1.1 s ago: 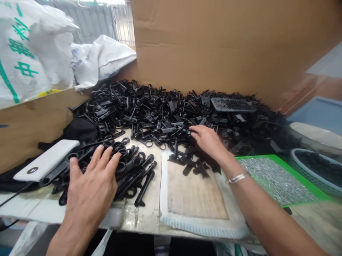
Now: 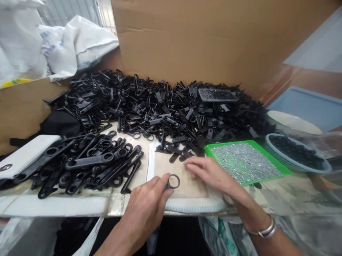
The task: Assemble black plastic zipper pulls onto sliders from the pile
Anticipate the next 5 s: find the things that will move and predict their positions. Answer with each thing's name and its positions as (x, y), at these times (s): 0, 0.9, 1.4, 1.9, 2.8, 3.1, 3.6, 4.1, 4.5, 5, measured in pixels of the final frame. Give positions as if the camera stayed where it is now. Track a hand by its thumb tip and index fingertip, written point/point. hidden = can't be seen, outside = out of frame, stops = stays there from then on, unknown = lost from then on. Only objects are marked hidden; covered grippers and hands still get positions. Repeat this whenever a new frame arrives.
black plastic pull with ring end: (169, 184) (159, 183) (158, 188) (158, 190) (158, 185) (161, 187) (157, 183) (153, 179) hidden hidden
small round black plastic insert: hidden (182, 182) (184, 180) (166, 175) (165, 176) (164, 184) (160, 180) (156, 177) hidden hidden
left hand: (170, 189)/(173, 176) (161, 171)/(169, 170) (161, 175)/(164, 167) (168, 185)/(173, 166) (164, 186)/(170, 164) (165, 187)/(173, 182) unknown
right hand: (187, 164)/(182, 169) (184, 175)/(186, 183) (185, 182)/(178, 178) (170, 178)/(164, 170) (170, 181)/(163, 172) (171, 189)/(161, 178) unknown

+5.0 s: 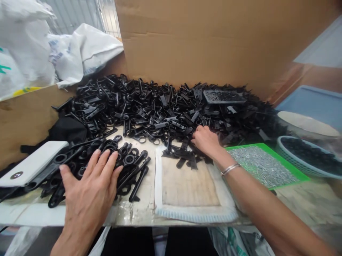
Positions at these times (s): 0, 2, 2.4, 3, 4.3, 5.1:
black plastic pull with ring end: hidden hidden hidden (197, 192) (178, 193) (179, 191)
small round black plastic insert: hidden (222, 186) (225, 192) (203, 187) (195, 186) (183, 186)
right hand: (193, 140)/(193, 141) (223, 186)/(216, 173) (226, 193)/(213, 182) (204, 191)/(196, 181) (197, 194)/(198, 179) (188, 193)/(184, 181)

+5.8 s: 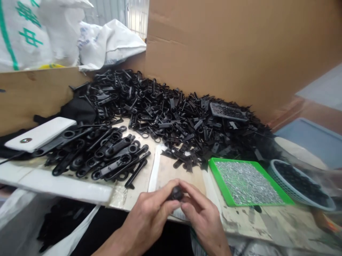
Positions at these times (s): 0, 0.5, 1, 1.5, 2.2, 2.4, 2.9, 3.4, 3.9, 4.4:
black plastic pull with ring end: (173, 196) (165, 188) hidden hidden hidden hidden hidden hidden hidden hidden
small round black plastic insert: (178, 193) (169, 184) hidden hidden hidden hidden hidden hidden hidden hidden
black plastic pull with ring end: hidden hidden hidden hidden (160, 182) (162, 182) (159, 192) (158, 192) (163, 193) (166, 189)
small round black plastic insert: hidden hidden hidden hidden hidden hidden (204, 153) (182, 179) (191, 181) (176, 187)
left hand: (176, 201)/(181, 183) (165, 184)/(172, 174) (115, 151)/(118, 139) (112, 137)/(114, 126) (169, 185)/(166, 166) (171, 185)/(168, 166) (164, 174)/(174, 181) (161, 174)/(170, 177) (163, 175)/(173, 183) (179, 196)/(180, 183)
right hand: (180, 199)/(175, 186) (168, 184)/(160, 191) (174, 144)/(170, 137) (191, 150)/(189, 146) (208, 158)/(203, 156) (198, 150)/(193, 149) (208, 154)/(209, 155) (182, 185)/(183, 172) (189, 185)/(193, 174) (178, 192)/(178, 180)

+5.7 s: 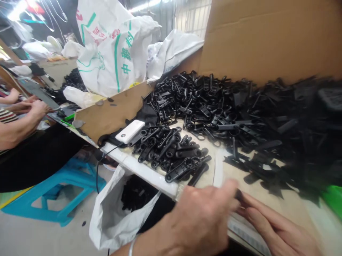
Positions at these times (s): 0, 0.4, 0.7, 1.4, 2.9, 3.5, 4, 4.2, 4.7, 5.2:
black plastic pull with ring end: hidden hidden hidden hidden hidden hidden hidden (260, 158) (276, 159) (282, 204)
small round black plastic insert: hidden hidden hidden hidden hidden (308, 176) (299, 220) (306, 227) (327, 243) (309, 218)
left hand: (228, 202)/(238, 186) (168, 130)/(169, 120) (195, 179)/(196, 159) (194, 165)/(199, 153) (195, 171)/(204, 167) (223, 180)/(232, 179) (265, 163)/(255, 161) (262, 157)/(252, 153) (260, 154)/(264, 158) (269, 182)/(272, 186)
right hand: (245, 208)/(233, 194) (198, 185)/(193, 165) (202, 175)/(195, 153) (299, 205)/(288, 182) (247, 156)/(245, 155) (320, 177)/(296, 163) (319, 232)/(289, 210) (326, 243)/(298, 215) (339, 255)/(315, 228) (319, 226)/(309, 203)

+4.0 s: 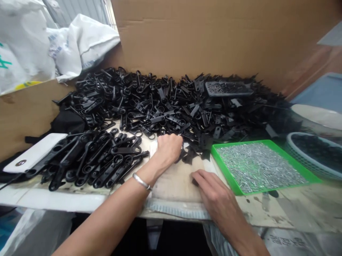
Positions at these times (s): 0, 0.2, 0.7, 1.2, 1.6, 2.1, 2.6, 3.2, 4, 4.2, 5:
black plastic pull with ring end: hidden (179, 142) (177, 142) (176, 178) (168, 185) (161, 202) (167, 198) (169, 198) hidden hidden hidden
small round black plastic insert: (195, 181) (198, 183) (204, 189) (190, 179) (171, 202) (185, 190) (172, 190) (172, 191) hidden hidden hidden
left hand: (181, 145)/(176, 146) (180, 141)/(174, 139) (166, 142)/(172, 143) (168, 164)/(173, 166) (168, 176)/(174, 183) (173, 193)/(169, 172) (182, 208)/(184, 193) (176, 207)/(185, 190) (132, 179)/(136, 160) (106, 159)/(111, 146) (148, 138)/(155, 141)
right hand: (203, 183)/(191, 176) (205, 189)/(195, 177) (208, 194)/(200, 182) (193, 183)/(191, 169) (176, 207)/(170, 195) (189, 198)/(184, 183) (178, 197)/(175, 186) (180, 198)/(172, 186) (181, 149)/(178, 151) (190, 132)/(187, 134) (199, 130)/(201, 127)

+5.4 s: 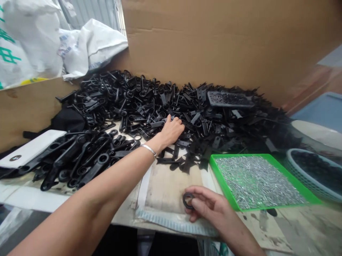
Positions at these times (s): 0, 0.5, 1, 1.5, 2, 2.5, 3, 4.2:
black plastic pull with ring end: (174, 119) (167, 124) (156, 191) (159, 189) (164, 204) (146, 182) hidden hidden
small round black plastic insert: (189, 201) (186, 199) (169, 177) (165, 180) (171, 198) (149, 178) hidden hidden
left hand: (178, 129)/(181, 132) (172, 130)/(172, 135) (166, 196)/(173, 170) (164, 202)/(172, 172) (167, 212)/(176, 194) (143, 184)/(153, 169) (84, 169)/(91, 150) (121, 192)/(136, 179)
right hand: (191, 198)/(184, 193) (188, 200)/(181, 203) (171, 182)/(168, 170) (167, 184)/(164, 175) (170, 201)/(166, 193) (147, 181)/(147, 197) (150, 140)/(147, 129) (232, 151)/(229, 145)

